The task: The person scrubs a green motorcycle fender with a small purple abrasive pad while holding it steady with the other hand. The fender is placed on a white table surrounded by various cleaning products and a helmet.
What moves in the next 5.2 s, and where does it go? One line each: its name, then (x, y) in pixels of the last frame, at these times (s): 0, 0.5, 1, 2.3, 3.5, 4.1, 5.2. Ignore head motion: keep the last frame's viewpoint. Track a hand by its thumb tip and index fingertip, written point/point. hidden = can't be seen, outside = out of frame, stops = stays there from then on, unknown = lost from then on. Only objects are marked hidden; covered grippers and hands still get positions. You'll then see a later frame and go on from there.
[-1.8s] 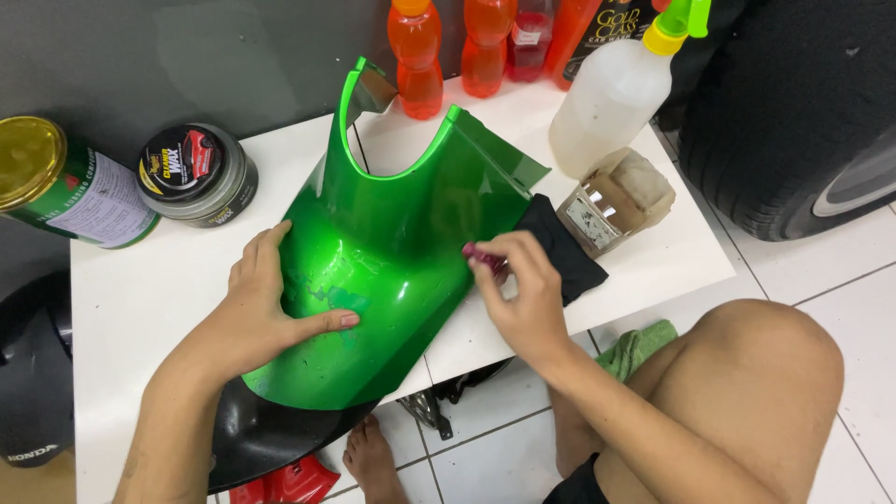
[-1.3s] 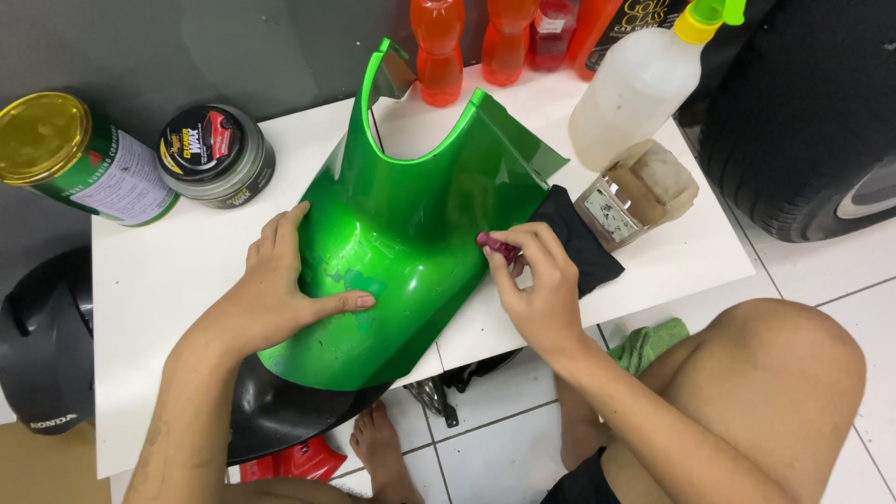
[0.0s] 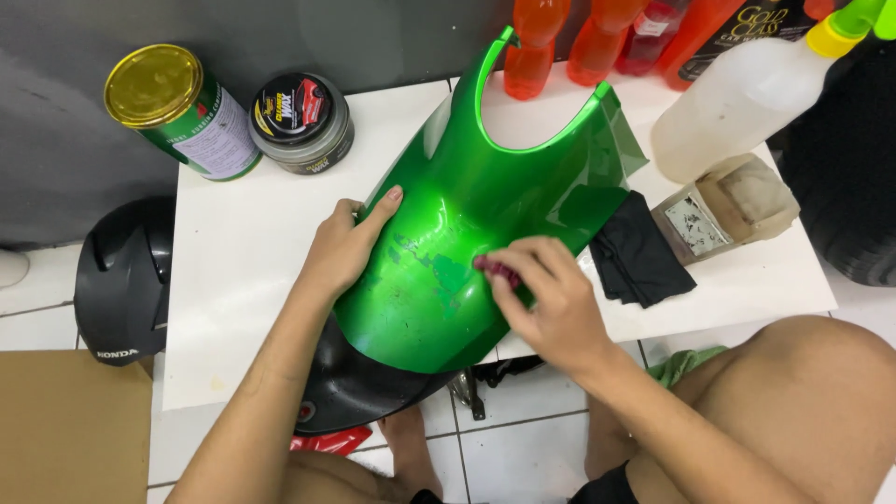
small purple abrasive pad: (497, 270) (474, 280) (462, 279) (479, 230) (498, 226) (457, 289) (457, 290)
right hand: (494, 272)/(486, 262) (474, 269)/(464, 261) (461, 269)/(456, 263) (485, 218)/(481, 206) (488, 242)/(487, 230) (456, 281)/(445, 269) (456, 284)/(445, 272)

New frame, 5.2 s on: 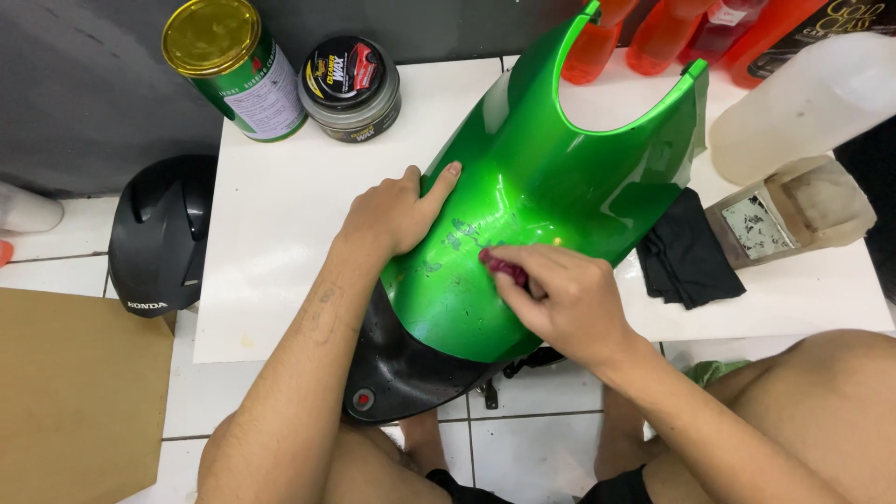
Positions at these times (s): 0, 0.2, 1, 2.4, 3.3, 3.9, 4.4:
green and black motorcycle fender: (515, 221) (516, 218) (517, 216) (518, 211) (505, 218) (494, 227) (493, 226)
small purple abrasive pad: (504, 266) (516, 247) (502, 258) (462, 319) (526, 323) (583, 282) (593, 273)
right hand: (504, 260)/(495, 247) (507, 259)/(501, 245) (496, 270)/(492, 259) (463, 324)/(459, 314) (528, 320)/(532, 313) (576, 288)/(582, 279) (591, 273)/(603, 268)

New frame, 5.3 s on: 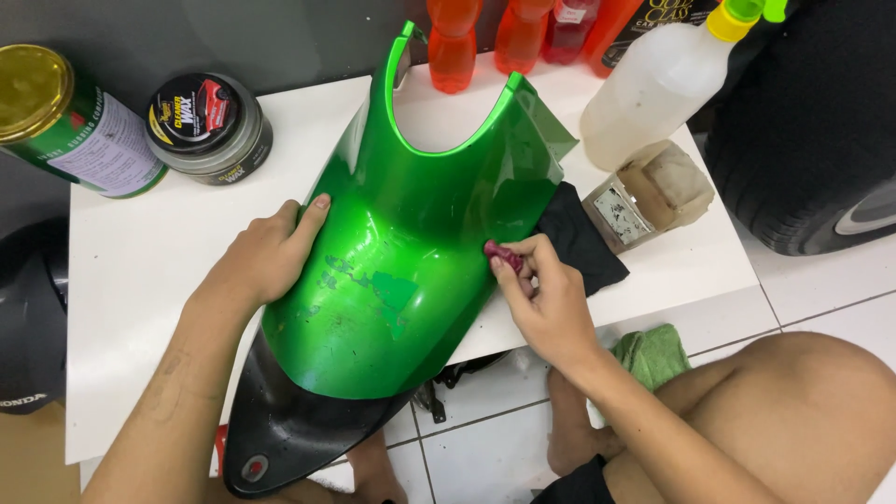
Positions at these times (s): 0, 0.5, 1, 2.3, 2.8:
small purple abrasive pad: (504, 256) (524, 219) (500, 228) (516, 240) (487, 257)
right hand: (505, 253)/(514, 248) (518, 232)/(521, 225) (482, 243)/(484, 231) (497, 255)/(502, 243) (487, 254)/(500, 248)

